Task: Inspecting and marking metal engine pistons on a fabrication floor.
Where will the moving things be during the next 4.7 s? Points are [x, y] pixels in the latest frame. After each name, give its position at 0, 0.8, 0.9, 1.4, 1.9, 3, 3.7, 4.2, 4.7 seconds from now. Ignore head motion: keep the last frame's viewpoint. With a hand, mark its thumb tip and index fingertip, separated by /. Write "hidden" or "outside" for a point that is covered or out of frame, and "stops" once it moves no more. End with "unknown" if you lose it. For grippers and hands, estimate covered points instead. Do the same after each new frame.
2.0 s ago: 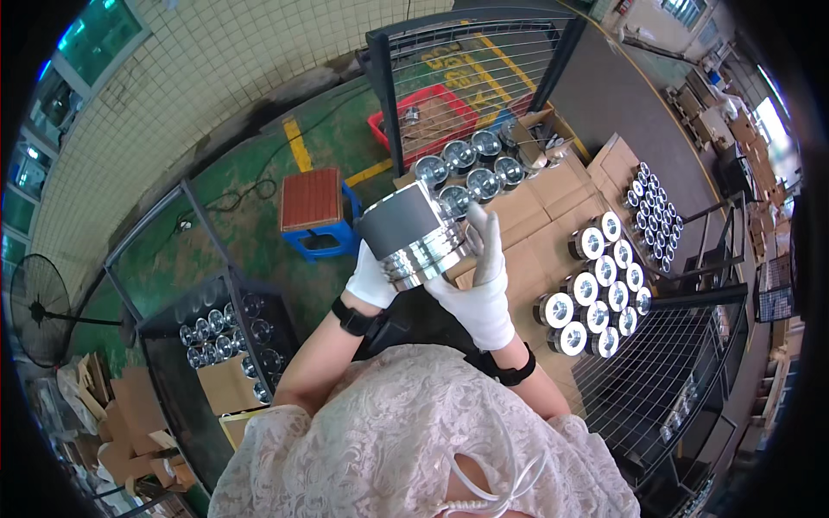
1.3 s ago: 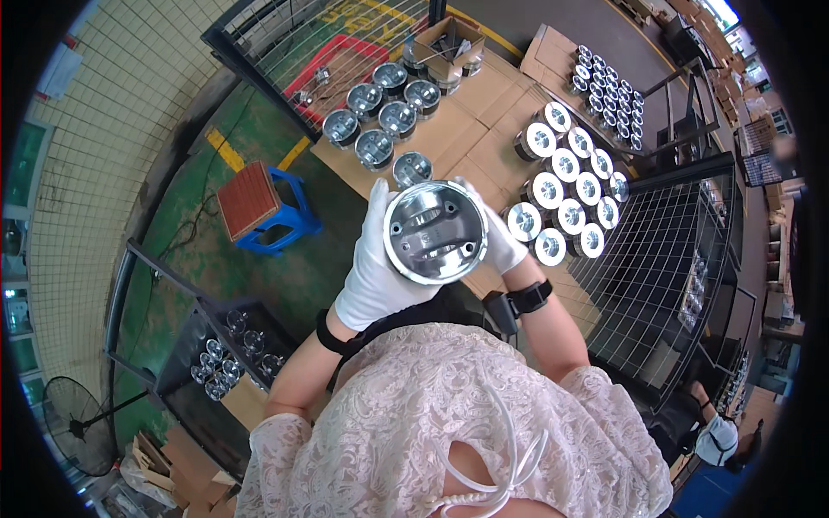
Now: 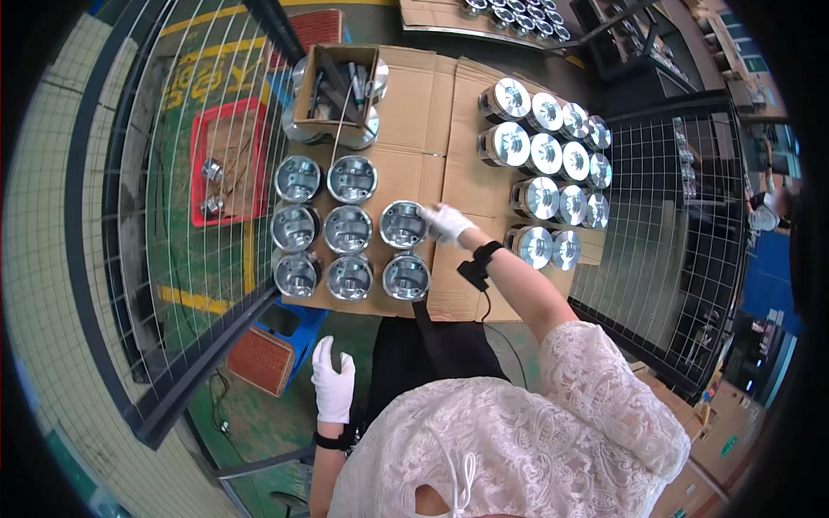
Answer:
silver piston with dark skirt: [505, 144] [489, 211] [491, 262] [518, 444] [534, 486] [541, 513] [560, 422] [440, 218] [406, 173]
left hand: [340, 361]/[323, 344] [390, 350]/[377, 336] [412, 328]/[396, 313] [437, 365]/[455, 339] [417, 448]/[414, 384] [443, 435]/[467, 397] [533, 380]/[485, 391] [423, 303]/[382, 270] [361, 320]/[338, 298]
right hand: [412, 207]/[417, 212] [478, 211]/[469, 200] [485, 246]/[475, 225] [511, 389]/[493, 362] [520, 420]/[476, 404] [524, 437]/[575, 429] [516, 311]/[489, 295] [455, 210]/[450, 200] [421, 179]/[421, 173]

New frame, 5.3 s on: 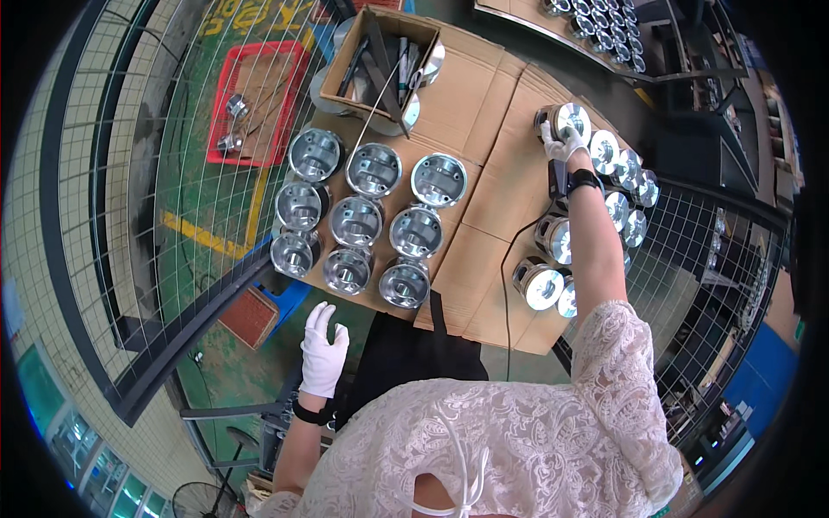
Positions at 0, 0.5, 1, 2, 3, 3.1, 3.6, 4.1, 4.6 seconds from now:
silver piston with dark skirt: [565, 124] [533, 204] [489, 427] [476, 512] [461, 495] outside [510, 491] [471, 354] [479, 115]
left hand: [342, 327]/[331, 308] [379, 331]/[370, 312] [443, 352]/[447, 325] [371, 486]/[422, 420] [416, 444]/[441, 423] [439, 462]/[439, 433] [509, 452]/[473, 472] [456, 355]/[427, 300] [345, 328]/[328, 306]
right hand: [567, 124]/[552, 122] [530, 213]/[526, 211] [505, 386]/[507, 347] [480, 462]/[448, 436] [475, 471]/[531, 477] [503, 470]/[518, 436] [534, 361]/[500, 350] [483, 308]/[485, 305] [491, 124]/[490, 127]

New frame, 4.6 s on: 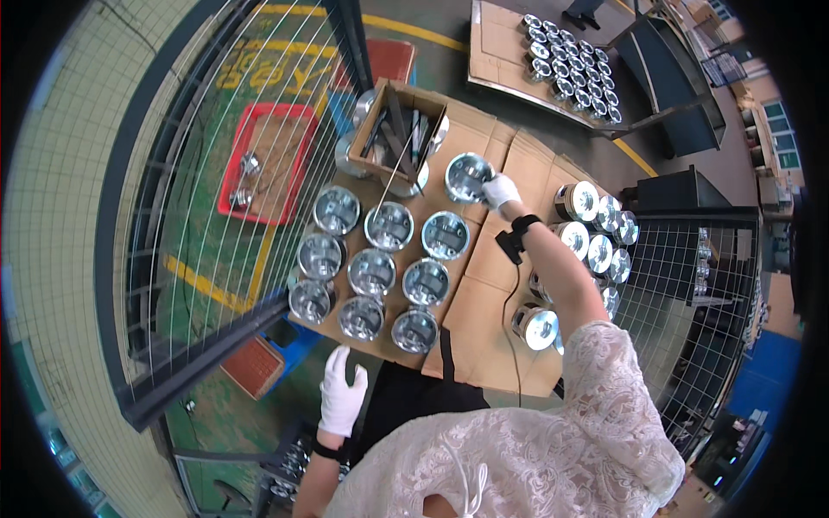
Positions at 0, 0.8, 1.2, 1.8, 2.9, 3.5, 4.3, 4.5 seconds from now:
silver piston with dark skirt: [469, 179] [456, 192] stops
left hand: [359, 371]/[342, 350] [395, 366]/[388, 350] [447, 386]/[445, 368] [448, 402]/[444, 382] [510, 423]/[504, 401] [485, 428]/[473, 407] stops
right hand: [478, 187]/[478, 190] [488, 318]/[487, 319] [500, 369]/[492, 363] [488, 418]/[487, 415] [653, 465]/[668, 456] [654, 456]/[666, 449] stops

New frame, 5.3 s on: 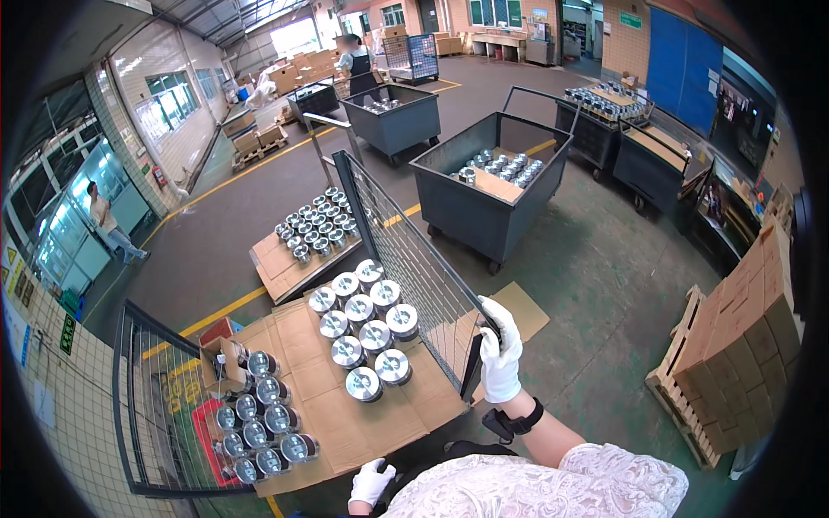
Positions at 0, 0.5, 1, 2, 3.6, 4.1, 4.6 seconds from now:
right hand: [487, 331]/[484, 305] [487, 330]/[485, 305] [487, 329]/[485, 303] [478, 329]/[480, 307] [488, 330]/[485, 302] [477, 327]/[479, 303] [487, 338]/[506, 309]

